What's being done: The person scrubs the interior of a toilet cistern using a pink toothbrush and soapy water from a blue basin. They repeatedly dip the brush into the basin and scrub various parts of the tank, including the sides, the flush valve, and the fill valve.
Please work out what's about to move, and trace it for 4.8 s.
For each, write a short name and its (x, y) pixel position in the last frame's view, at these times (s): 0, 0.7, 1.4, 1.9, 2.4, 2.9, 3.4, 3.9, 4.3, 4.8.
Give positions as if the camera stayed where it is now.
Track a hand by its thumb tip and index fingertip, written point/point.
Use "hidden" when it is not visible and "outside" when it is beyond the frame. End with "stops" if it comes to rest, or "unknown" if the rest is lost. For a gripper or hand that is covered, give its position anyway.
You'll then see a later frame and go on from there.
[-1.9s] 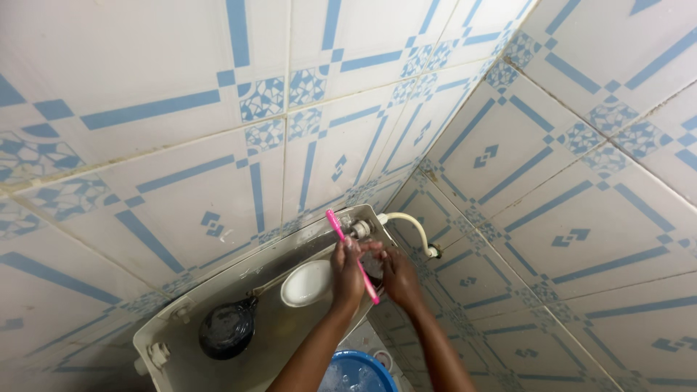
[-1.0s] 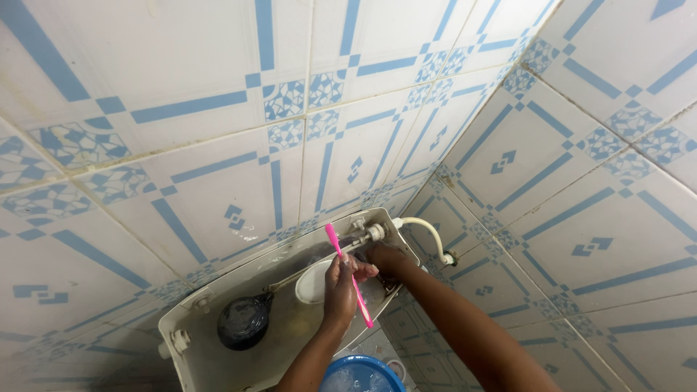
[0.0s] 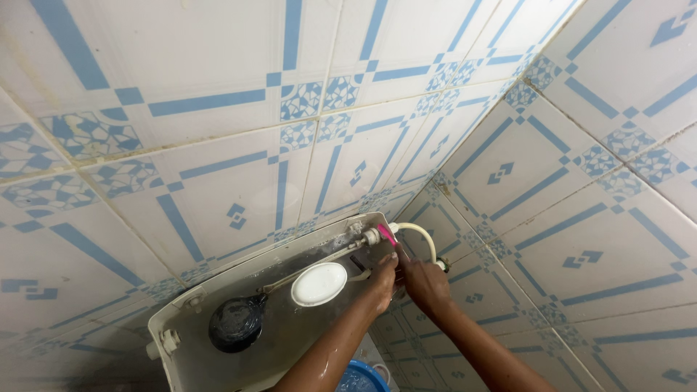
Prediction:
pink toothbrush: (396, 247) (392, 241) (388, 230) (379, 229) (376, 229) (421, 249) (402, 241) (390, 239) (396, 241) (391, 225)
left hand: (394, 254)/(405, 258) (378, 258)/(382, 255) (390, 243)/(393, 233) (384, 236)/(387, 226) (385, 242)/(387, 235) (417, 252)/(419, 249) (407, 245)/(408, 238) (389, 245)/(395, 240) (403, 251)/(403, 247) (394, 241)/(397, 236)
right hand: (410, 274)/(400, 243) (403, 262)/(397, 237) (400, 250)/(400, 244) (386, 244)/(386, 243) (389, 242)/(387, 239) (423, 244)/(427, 238) (433, 221)/(422, 246) (421, 227)/(415, 251) (424, 230)/(420, 253) (415, 232)/(422, 228)

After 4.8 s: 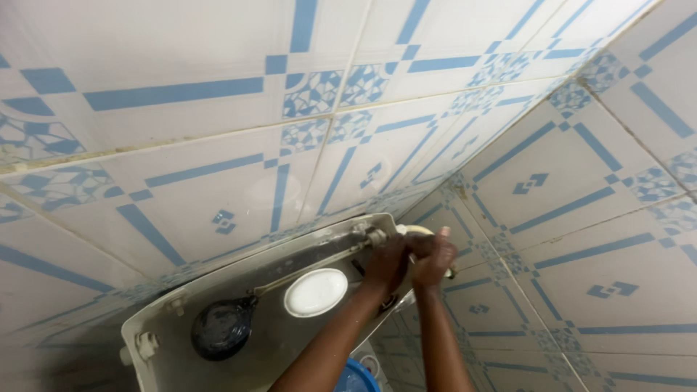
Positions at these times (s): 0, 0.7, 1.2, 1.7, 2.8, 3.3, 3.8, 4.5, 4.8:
pink toothbrush: (405, 244) (421, 301) (420, 288) (400, 266) (387, 251) (398, 251) (395, 264) (277, 310) (205, 336)
left hand: (407, 261)/(411, 255) (425, 303)/(428, 289) (425, 311)/(436, 283) (407, 294)/(415, 273) (402, 285)/(403, 264) (393, 289)/(399, 258) (363, 257)/(357, 245) (289, 321)/(307, 317) (186, 338)/(229, 337)
right hand: (433, 256)/(439, 250) (448, 315)/(433, 305) (429, 320)/(416, 306) (416, 304)/(415, 284) (402, 282)/(401, 278) (416, 287)/(409, 264) (409, 293)/(402, 269) (312, 340)/(303, 336) (274, 338)/(262, 351)

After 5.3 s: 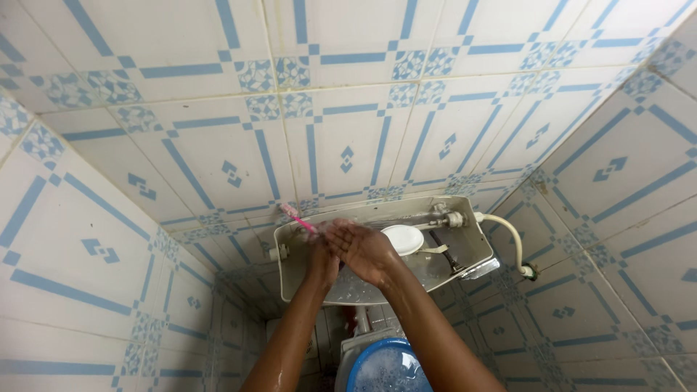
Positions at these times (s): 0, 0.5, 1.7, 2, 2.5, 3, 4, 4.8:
pink toothbrush: (308, 228) (312, 237) (462, 220) (460, 221) (438, 216) (457, 214) stops
left hand: (321, 228)/(331, 226) (302, 231)/(322, 238) (451, 247)/(452, 245) (456, 252)/(456, 250) (453, 244)/(454, 247) (450, 242)/(450, 239) (458, 239)/(455, 223) (444, 246)/(448, 249)
right hand: (355, 226)/(336, 227) (376, 258)/(364, 258) (486, 243)/(476, 222) (480, 231)/(478, 225) (450, 222)/(460, 220) (481, 221)/(488, 219) (491, 193)/(487, 217) (496, 202)/(485, 220)

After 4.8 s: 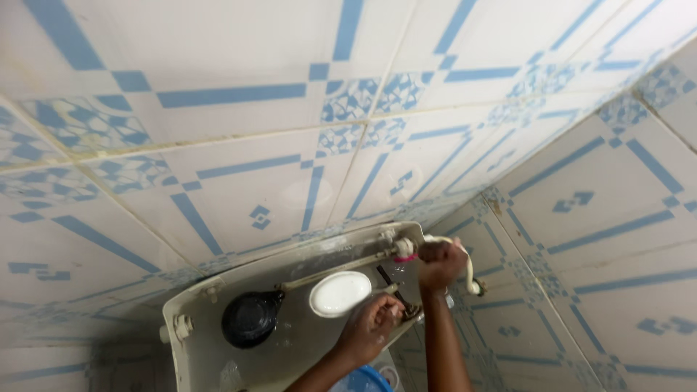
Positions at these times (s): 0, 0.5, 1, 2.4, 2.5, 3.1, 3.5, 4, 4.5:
pink toothbrush: (409, 258) (397, 256) (398, 248) (390, 247) (405, 260) (414, 238) (425, 267) (420, 276) (417, 258)
left hand: (397, 313)/(401, 313) (396, 293)/(401, 283) (381, 261)/(383, 258) (382, 258)/(383, 258) (381, 259)/(382, 256) (379, 262)/(382, 260) (403, 254)/(404, 252) (412, 263)/(408, 266) (388, 248)/(390, 242)
right hand: (456, 244)/(442, 265) (431, 236)/(424, 257) (440, 224)/(429, 247) (414, 225)/(405, 243) (436, 232)/(424, 251) (481, 220)/(461, 243) (502, 298)/(466, 295) (427, 290)/(426, 278) (436, 282)/(426, 265)

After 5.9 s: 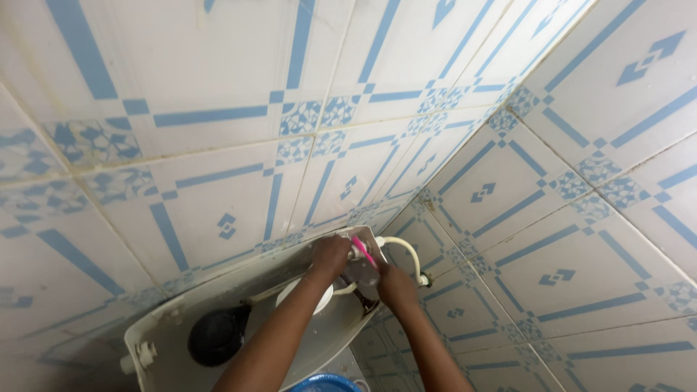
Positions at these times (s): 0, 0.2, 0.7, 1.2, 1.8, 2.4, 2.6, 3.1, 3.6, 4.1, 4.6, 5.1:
pink toothbrush: (367, 255) (371, 253) (365, 250) (367, 256) (355, 265) (352, 263) (354, 267) (353, 260) (358, 261) (379, 276) (371, 261) (375, 263)
left hand: (344, 250)/(345, 252) (345, 252)/(346, 254) (344, 251)/(345, 253) (340, 253)/(341, 254) (327, 260)/(325, 257) (326, 260)/(325, 254) (326, 259)/(326, 253) (330, 265)/(329, 253) (329, 261)/(328, 253) (338, 251)/(339, 250) stops
right hand: (389, 278)/(379, 264) (389, 278)/(379, 265) (384, 275)/(376, 265) (382, 279)/(377, 274) (370, 289)/(376, 288) (360, 290)/(370, 283) (361, 290)/(369, 286) (365, 285)/(371, 281) (370, 288)/(375, 282) (387, 297)/(393, 297) (381, 269)/(378, 270) (385, 269)/(384, 278)

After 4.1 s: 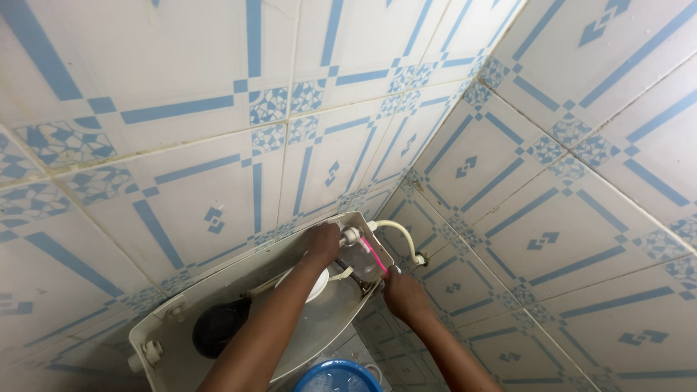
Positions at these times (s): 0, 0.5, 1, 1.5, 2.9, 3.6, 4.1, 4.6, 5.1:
pink toothbrush: (375, 256) (366, 243) (371, 245) (374, 247) (398, 241) (375, 232) (370, 226) stops
left hand: (334, 237)/(334, 236) (331, 241)/(333, 237) (333, 240)/(336, 238) (349, 249)/(349, 246) (397, 244)/(395, 243) (414, 259)/(382, 230) (399, 250)/(370, 222) (406, 239)/(377, 228) (412, 241)/(399, 236)
right hand: (383, 275)/(390, 275) (376, 250)/(374, 251) (381, 250)/(381, 258) (386, 243)/(385, 236) (407, 220)/(407, 220) (403, 207)/(399, 231) (383, 205)/(392, 227) (382, 197)/(388, 222) (389, 194)/(393, 222)

